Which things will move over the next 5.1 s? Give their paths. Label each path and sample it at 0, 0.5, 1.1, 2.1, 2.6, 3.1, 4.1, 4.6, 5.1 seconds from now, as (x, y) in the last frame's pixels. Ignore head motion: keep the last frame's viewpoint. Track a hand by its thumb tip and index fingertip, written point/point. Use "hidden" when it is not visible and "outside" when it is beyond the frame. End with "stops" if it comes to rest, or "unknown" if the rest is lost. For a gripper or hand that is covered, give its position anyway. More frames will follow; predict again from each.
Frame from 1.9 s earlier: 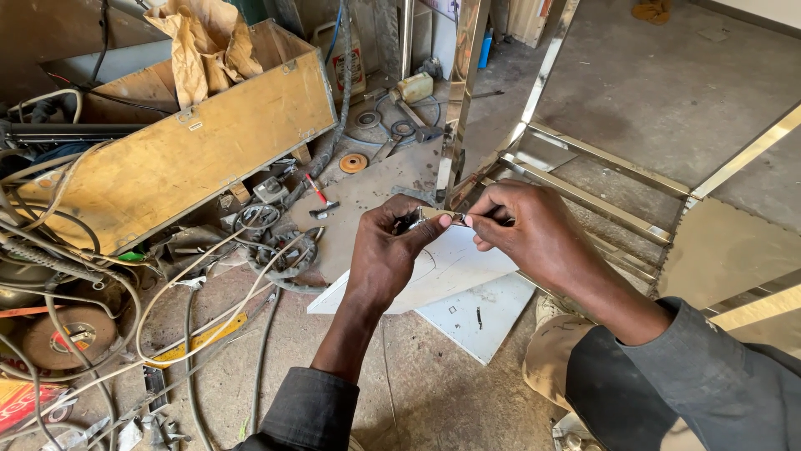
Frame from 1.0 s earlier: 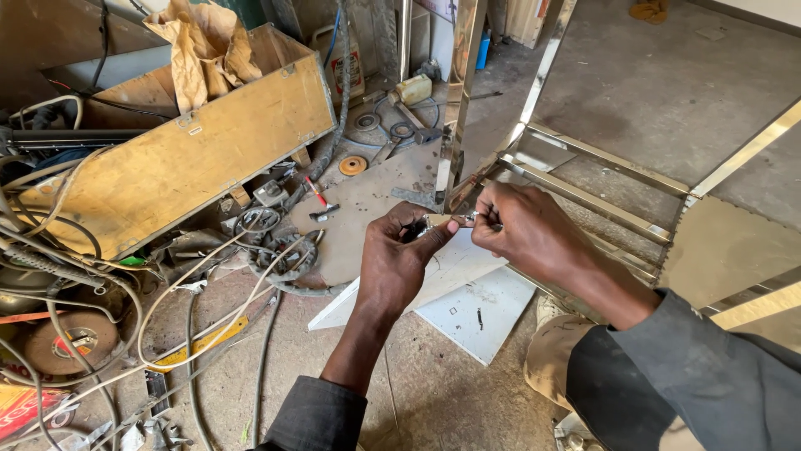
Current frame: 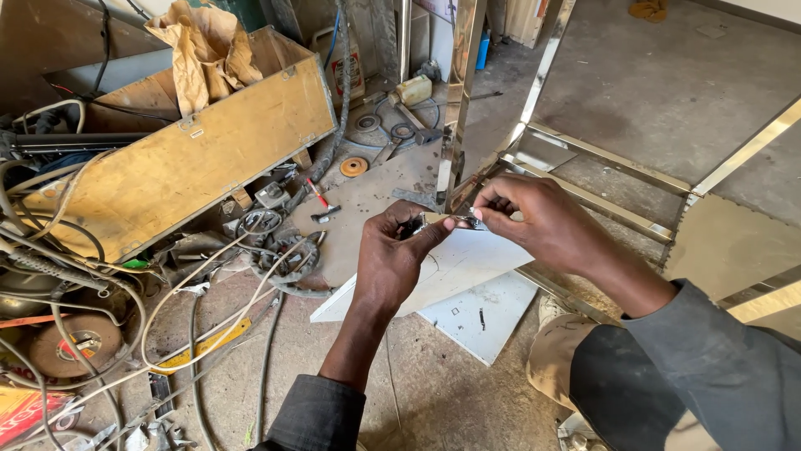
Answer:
white panel with gold metal edge: (436, 266) (433, 268) (425, 265) (421, 269) (424, 269) (424, 267) (436, 292) (429, 282) (426, 276)
left hand: (455, 221)/(439, 230) (457, 221)/(442, 230) (437, 210)/(425, 221) (432, 210)/(424, 217) (434, 209)/(423, 217) (422, 206)/(411, 216) (422, 207)/(411, 204) (375, 198)/(370, 195) (396, 207)/(384, 207)
right hand: (489, 217)/(483, 214) (482, 211)/(481, 213) (486, 206)/(483, 206) (462, 234)/(454, 220) (458, 234)/(451, 223) (481, 216)/(465, 201) (475, 252)/(455, 254) (490, 234)/(466, 226) (462, 244)/(459, 237)

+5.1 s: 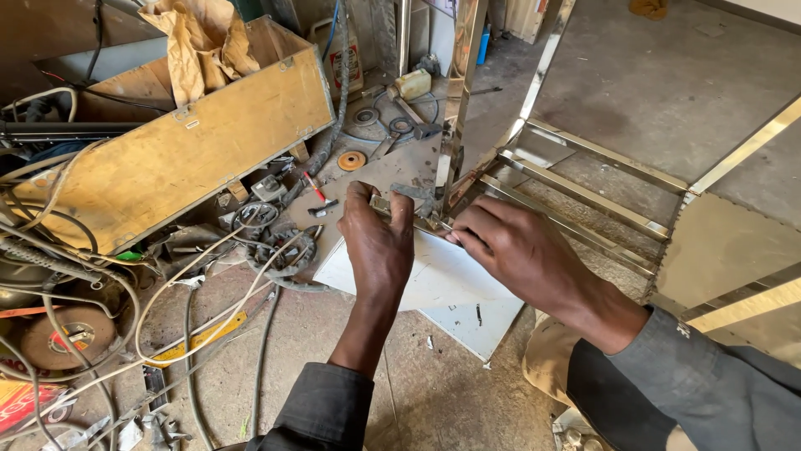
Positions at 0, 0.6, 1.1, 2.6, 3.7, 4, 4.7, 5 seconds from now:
white panel with gold metal edge: (425, 269) (429, 269) (439, 271) (441, 264) (441, 256) stops
left hand: (395, 200)/(383, 199) (402, 201)/(388, 200) (412, 205)/(401, 203) (407, 206)/(396, 208) (402, 203)/(394, 212) (403, 201)/(397, 210) (404, 206)/(412, 224) (401, 206)/(411, 225)
right hand: (461, 237)/(458, 231) (467, 234)/(459, 228) (477, 234)/(484, 222) (483, 224)/(489, 218) (497, 206)/(494, 202) (491, 212)/(489, 205) (500, 201)/(496, 204) (490, 213)/(486, 204)

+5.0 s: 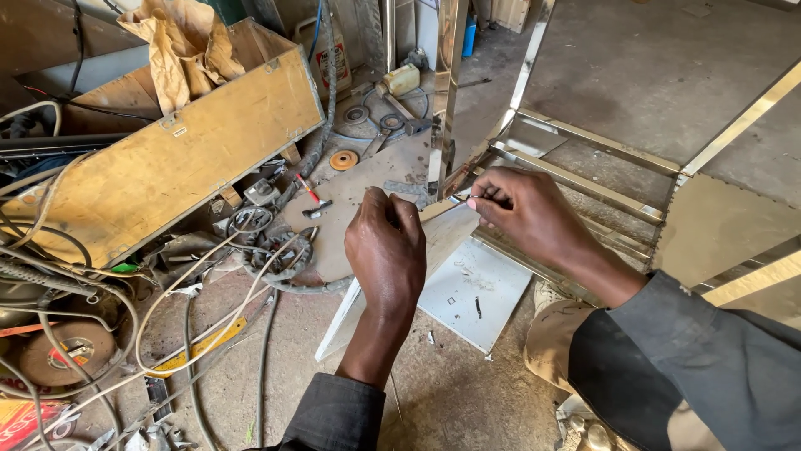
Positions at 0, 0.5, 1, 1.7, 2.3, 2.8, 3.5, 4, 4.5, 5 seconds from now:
white panel with gold metal edge: (432, 246) (433, 253) stops
right hand: (479, 205)/(475, 196) (482, 207)/(468, 194) (485, 210)/(475, 208) (493, 215)/(485, 209) (489, 221)/(481, 223) (488, 221)/(477, 219) (489, 220)/(474, 222) (489, 221)/(474, 218) (492, 216)/(477, 211) (495, 218)/(480, 214)

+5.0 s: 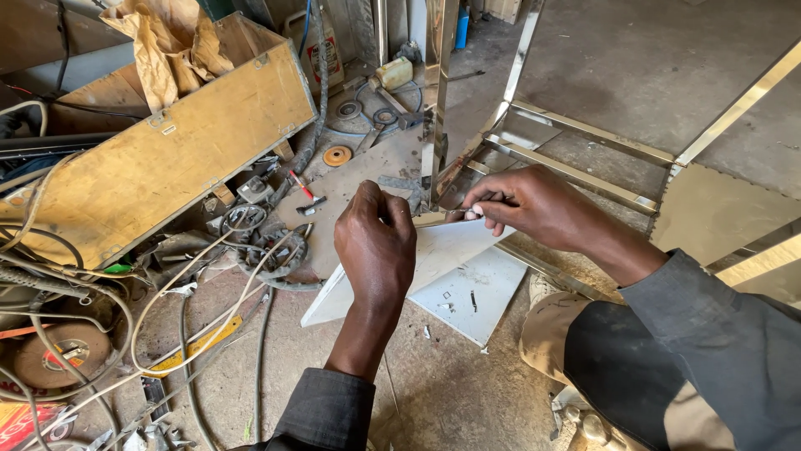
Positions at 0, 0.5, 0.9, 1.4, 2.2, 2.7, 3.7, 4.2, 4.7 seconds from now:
right hand: (485, 211)/(471, 207) (480, 208)/(471, 202) (478, 209)/(474, 206) (484, 208)/(478, 205) (484, 210)/(480, 204) (488, 202)/(488, 199) (495, 211)/(498, 210) (497, 194)/(486, 191) (486, 200)/(480, 195)

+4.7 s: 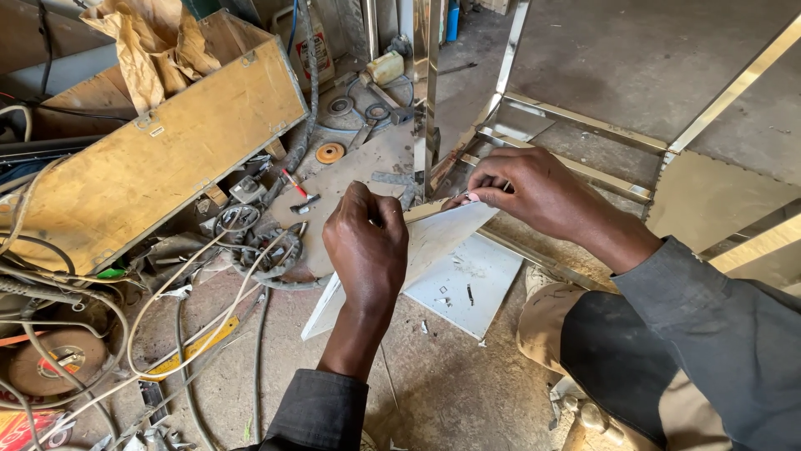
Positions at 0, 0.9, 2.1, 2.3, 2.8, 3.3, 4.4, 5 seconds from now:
right hand: (477, 194)/(471, 189) (479, 197)/(477, 200) (482, 201)/(476, 202) (485, 203)/(479, 202) (488, 196)/(489, 201) (496, 196)/(492, 199) (486, 205)/(485, 209) (492, 199)/(485, 204)

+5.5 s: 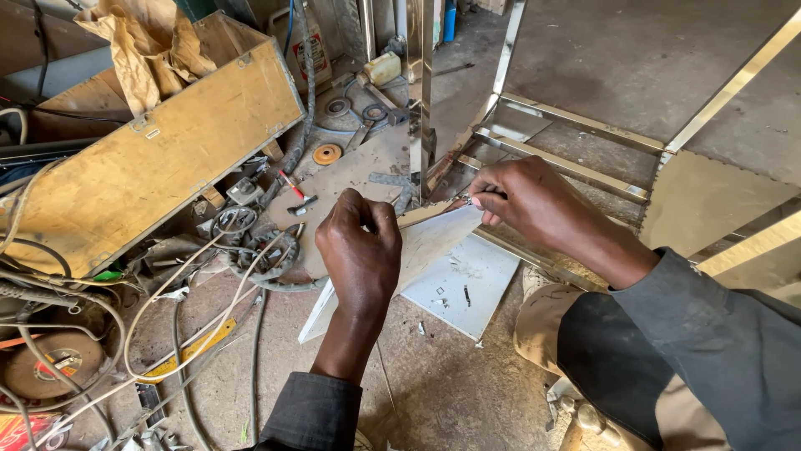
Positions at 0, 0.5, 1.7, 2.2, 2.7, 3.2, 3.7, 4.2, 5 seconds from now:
white panel with gold metal edge: (408, 251) (408, 255) (388, 256) (389, 261) (387, 262) (393, 259) (394, 259) stops
left hand: (365, 207)/(376, 226) (364, 207)/(375, 227) (339, 206)/(349, 224) (342, 210)/(350, 236) (342, 211)/(350, 232) (352, 213)/(361, 234) (355, 211)/(362, 234) (354, 209)/(361, 233) (362, 209)/(369, 231)
right hand: (484, 201)/(476, 203) (478, 209)/(482, 215) (461, 203)/(457, 194) (474, 196)/(479, 195) (464, 207)/(459, 206) (471, 208)/(475, 208) (469, 205)/(471, 207) (471, 200)/(469, 207) (473, 191)/(477, 202)

